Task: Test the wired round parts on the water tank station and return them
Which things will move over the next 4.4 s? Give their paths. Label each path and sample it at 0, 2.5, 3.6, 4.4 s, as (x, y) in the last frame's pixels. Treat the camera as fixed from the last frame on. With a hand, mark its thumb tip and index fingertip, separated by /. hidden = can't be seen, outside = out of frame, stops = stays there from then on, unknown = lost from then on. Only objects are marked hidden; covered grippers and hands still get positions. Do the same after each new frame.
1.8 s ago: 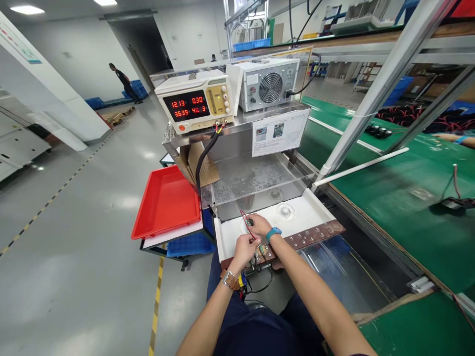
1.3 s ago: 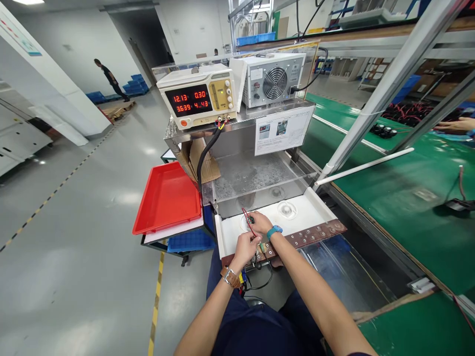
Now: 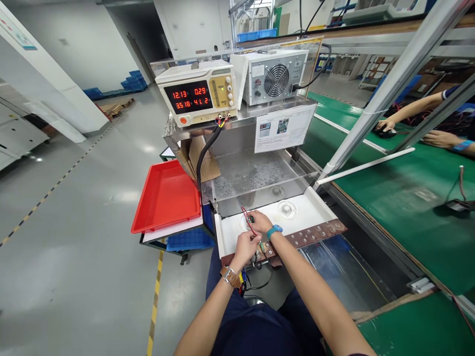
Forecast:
right hand: (249, 224)/(246, 217) (396, 255)/(395, 241) (271, 242)/(263, 237) (271, 241)/(263, 236)

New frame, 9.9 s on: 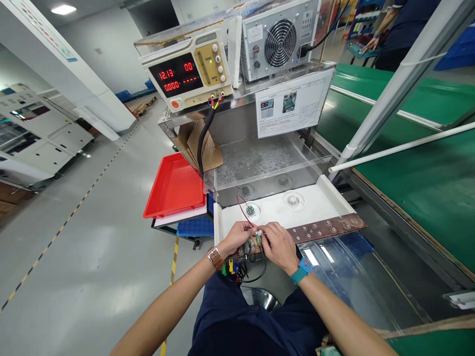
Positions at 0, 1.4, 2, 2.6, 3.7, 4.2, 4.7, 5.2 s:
left hand: (263, 228)/(259, 232) (262, 228)/(260, 231) (263, 229)/(260, 233) (214, 239)/(216, 242) (219, 263)/(222, 276) (215, 262)/(223, 278) (213, 268)/(227, 277) (211, 266)/(220, 277)

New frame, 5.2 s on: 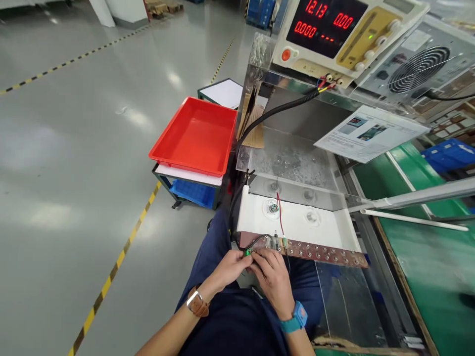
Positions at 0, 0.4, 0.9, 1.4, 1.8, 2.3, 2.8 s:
left hand: (257, 255)/(256, 267) (254, 253)/(252, 269) (255, 253)/(254, 266) (253, 255)/(251, 268) (254, 253)/(251, 268) (247, 250)/(243, 269) (243, 237)/(235, 252)
right hand: (255, 263)/(250, 254) (258, 257)/(251, 252) (257, 255)/(252, 251) (259, 253)/(255, 252) (270, 246)/(266, 248) (272, 209)/(275, 207) (273, 210)/(276, 207)

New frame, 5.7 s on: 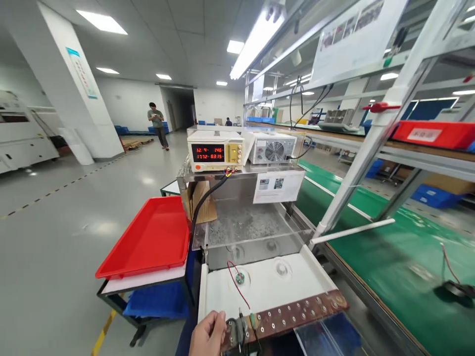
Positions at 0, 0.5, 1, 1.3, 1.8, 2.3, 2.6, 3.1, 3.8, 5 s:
round green part with red and black wires: (240, 279) (240, 279) (240, 279) (240, 279) (245, 277) (246, 277) (247, 276) (246, 277) (244, 275) (466, 288)
left hand: (226, 309)/(222, 334) (217, 293)/(217, 307) (239, 307)/(241, 311) (249, 303)/(247, 310) (256, 303)/(250, 311) stops

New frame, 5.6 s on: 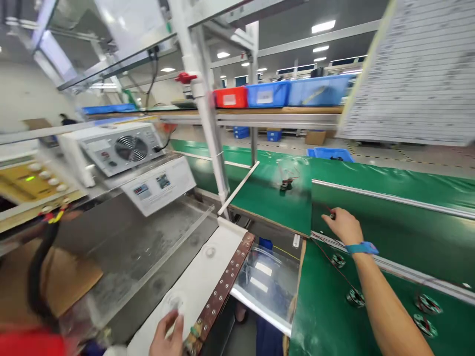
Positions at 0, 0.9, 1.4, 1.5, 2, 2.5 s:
round green part with red and black wires: (332, 216) (160, 315) (161, 317) (161, 314) (167, 308) (169, 307)
right hand: (323, 217)/(328, 217) (164, 323)/(168, 310) (169, 321)/(173, 304) stops

